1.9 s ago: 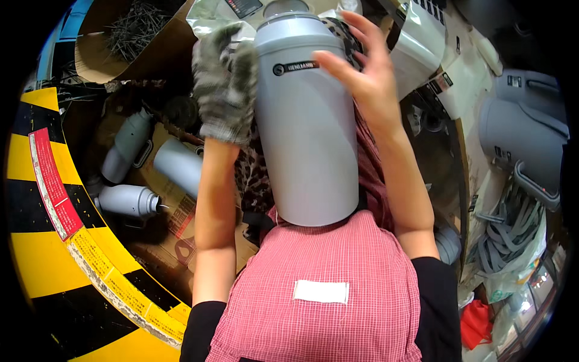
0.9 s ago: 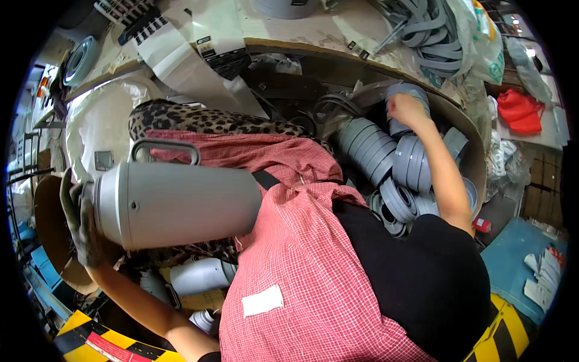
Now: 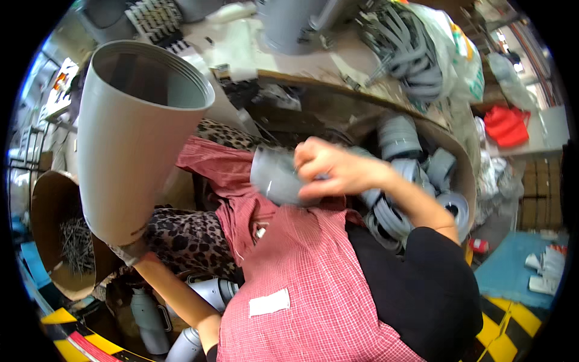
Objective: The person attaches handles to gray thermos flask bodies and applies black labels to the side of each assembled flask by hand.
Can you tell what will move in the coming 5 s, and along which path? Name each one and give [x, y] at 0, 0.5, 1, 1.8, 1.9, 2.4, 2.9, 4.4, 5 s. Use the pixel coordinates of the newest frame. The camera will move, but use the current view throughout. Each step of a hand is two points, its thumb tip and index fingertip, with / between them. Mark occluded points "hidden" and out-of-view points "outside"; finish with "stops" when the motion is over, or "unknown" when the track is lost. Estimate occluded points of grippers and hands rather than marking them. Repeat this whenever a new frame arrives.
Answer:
gray thermos flask body: [136, 145] [198, 175] [176, 194] [166, 233] [165, 233] [150, 251] [165, 235] [198, 232] [192, 221]
gray threaded base cap: [282, 176] [283, 69] [250, 93] hidden hidden hidden hidden hidden hidden
gray curved carry handle: hidden hidden hidden [337, 134] [339, 130] [270, 60] [144, 94] [124, 179] [133, 159]
left hand: [115, 219]/[107, 212] [147, 251]/[141, 241] [130, 276]/[122, 277] [131, 293]/[103, 274] [127, 304]/[97, 272] [185, 300]/[133, 302] [213, 252]/[146, 265] [147, 225]/[150, 207] [147, 247]/[145, 238]
right hand: [311, 192]/[320, 177] [329, 134]/[316, 77] [265, 112]/[252, 100] [351, 141]/[350, 133] [353, 135]/[354, 128] [310, 91]/[309, 63] [170, 80]/[142, 75] [172, 143]/[161, 120] [163, 159]/[150, 133]

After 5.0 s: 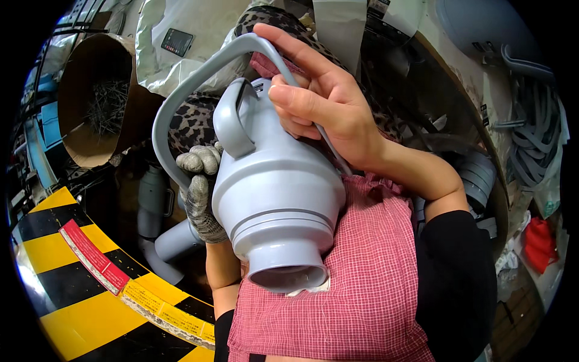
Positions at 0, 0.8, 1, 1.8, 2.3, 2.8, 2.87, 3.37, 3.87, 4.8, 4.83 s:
gray thermos flask body: [276, 186] [247, 197] [292, 186] [255, 197] [183, 91] [518, 105] [528, 113] hidden hidden hidden hidden
gray threaded base cap: hidden hidden hidden hidden [336, 177] [414, 137] [434, 133] [449, 81] [454, 45] hidden hidden
gray curved carry handle: [217, 62] [150, 105] [181, 94] [117, 121] [165, 198] [470, 119] [492, 110] [470, 12] outside outside outside
left hand: [196, 183]/[194, 163] [194, 181]/[222, 151] [225, 157]/[239, 140] [219, 239]/[211, 191] [175, 108]/[153, 89] [333, 104]/[341, 77] [349, 101]/[361, 74] [386, 7]/[395, 10] [442, 20]/outside [283, 129]/[289, 121] [286, 130]/[291, 125]
right hand: [277, 94]/[260, 34] [332, 94]/[326, 36] [354, 72]/[342, 26] [362, 147]/[333, 34] [246, 38]/[228, 49] [503, 150]/[510, 152] [514, 162]/[519, 169] [469, 98]/[502, 97] [488, 76]/[517, 90] [300, 108]/[282, 97] [303, 110]/[285, 101]

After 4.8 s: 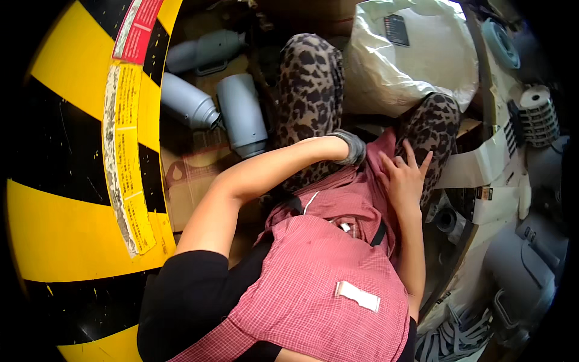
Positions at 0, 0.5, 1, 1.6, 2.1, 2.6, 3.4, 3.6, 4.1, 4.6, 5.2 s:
gray thermos flask body: [242, 114] [242, 114] [240, 118] [244, 75] [325, 20] [322, 97] [369, 184] [373, 0] outside [382, 132] [412, 140]
thin gray plastic strip: hidden hidden hidden hidden hidden [183, 12] [340, 217] hidden hidden hidden hidden
left hand: [349, 157]/[352, 158] [364, 159]/[367, 155] [259, 92]/[258, 82] [250, 102]/[253, 92] [195, 97]/[218, 25] [255, 165]/[326, 6] [356, 194]/[397, 84] outside outside [365, 187]/[383, 83] [385, 208]/[434, 77]
right hand: [382, 167]/[382, 150] [434, 177]/[444, 164] [423, 164]/[435, 148] [305, 107]/[294, 71] [464, 119]/[453, 99] [457, 177]/[478, 168] [343, 227]/[391, 204] unknown

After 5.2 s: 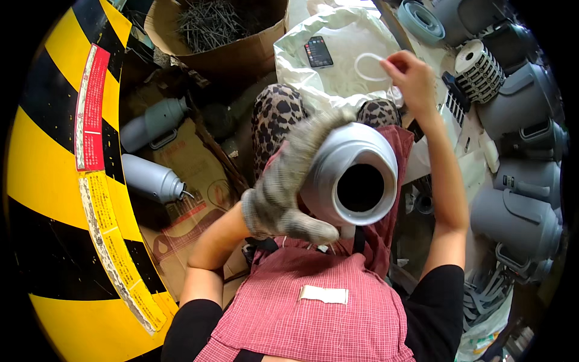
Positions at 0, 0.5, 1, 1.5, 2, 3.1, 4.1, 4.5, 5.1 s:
gray thermos flask body: [351, 176] [358, 183] [363, 174] [361, 162] [356, 180] [337, 157] [339, 165] [339, 164] [339, 155]
white sealing ring: [373, 67] [367, 180] [369, 181] [366, 181] [364, 181] hidden hidden hidden hidden
rectangular black barcode label: hidden hidden hidden hidden hidden [443, 175] [359, 223] [346, 213] [337, 212]
left hand: [344, 242]/[354, 115] [366, 209]/[358, 186] [377, 210]/[366, 149] [362, 197]/[342, 154] [361, 215]/[365, 184] [310, 103]/[308, 86] [329, 233]/[330, 193] [327, 215]/[342, 203] [303, 100]/[314, 86]
right hand: [382, 63]/[388, 63] [378, 176]/[368, 146] [377, 181]/[375, 155] [378, 165]/[383, 166] [380, 208]/[375, 196] [446, 172]/[452, 170] [369, 219]/[374, 204] [355, 207]/[365, 204] [448, 140]/[447, 134]

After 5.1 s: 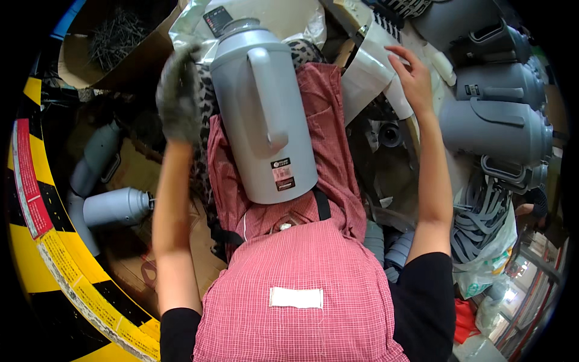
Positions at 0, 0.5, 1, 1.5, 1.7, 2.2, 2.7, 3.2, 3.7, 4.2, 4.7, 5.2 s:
gray thermos flask body: [262, 113] [249, 127] [274, 116] [274, 116] [274, 116] [274, 116] [274, 116] [274, 116] [261, 113] [257, 120] [263, 106] [260, 112]
narrow black brand label: hidden hidden hidden hidden hidden hidden hidden hidden hidden [377, 40] [284, 98] [255, 78]
roll of black labels: [409, 5] [409, 5] outside outside outside outside outside stops
black and blue stapler-like tool: [387, 11] [387, 11] [387, 11] [387, 11] [387, 11] [387, 11] [389, 28] [385, 1] [389, 9] stops
left hand: [202, 71]/[211, 53] [225, 39]/[212, 42] [369, 53]/[381, 38] [369, 70]/[376, 52] [380, 50]/[383, 41] outside [365, 18]/[367, 13] [342, 56]/[358, 47] [191, 44]/[204, 45] [232, 26]/[224, 25] [220, 103]/[239, 92] [239, 78]/[234, 84]
right hand: [388, 60]/[385, 54] [372, 66]/[370, 55] [415, 21]/[407, 19] [409, 10]/[403, 6] [427, 1]/outside outside [386, 15]/[393, 2] [377, 19]/[377, 5] [367, 37]/[367, 30] [377, 35]/[377, 31] [306, 94]/[307, 90] [267, 76]/[274, 74]

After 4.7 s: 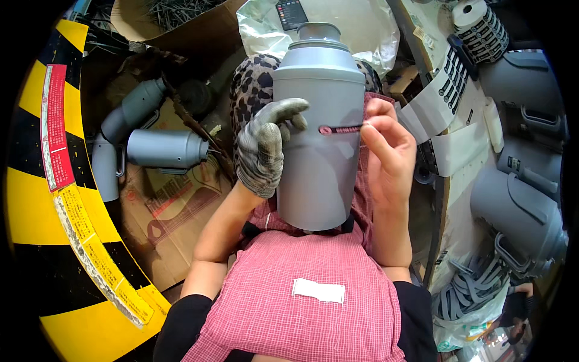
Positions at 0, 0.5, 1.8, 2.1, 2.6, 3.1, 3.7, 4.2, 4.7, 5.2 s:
gray thermos flask body: [318, 131] [313, 131] [311, 118] [313, 121] [313, 118] [316, 130] [276, 141] [278, 94] [317, 120] [329, 135]
narrow black brand label: [341, 129] [318, 95] [322, 106] [318, 103] [317, 103] [312, 105] hidden hidden hidden hidden
gray threaded base cap: hidden hidden hidden hidden hidden hidden [387, 333] [387, 333] [380, 330] [375, 342]
left hand: [279, 119]/[298, 105] [302, 89]/[294, 93] [305, 96]/[301, 107] [302, 97]/[293, 103] [301, 100]/[287, 107] [305, 97]/[285, 61] [251, 25]/[279, 9] [229, 7]/outside [240, 68]/[246, 51] [258, 82]/[263, 66]
right hand: [363, 133]/[366, 129] [331, 99]/[337, 98] [335, 110]/[343, 109] [330, 106]/[339, 106] [331, 108]/[348, 113] [326, 102]/[335, 62] [397, 258]/[396, 255] [400, 306]/[403, 306] [387, 331]/[391, 337] [384, 349]/[386, 348]

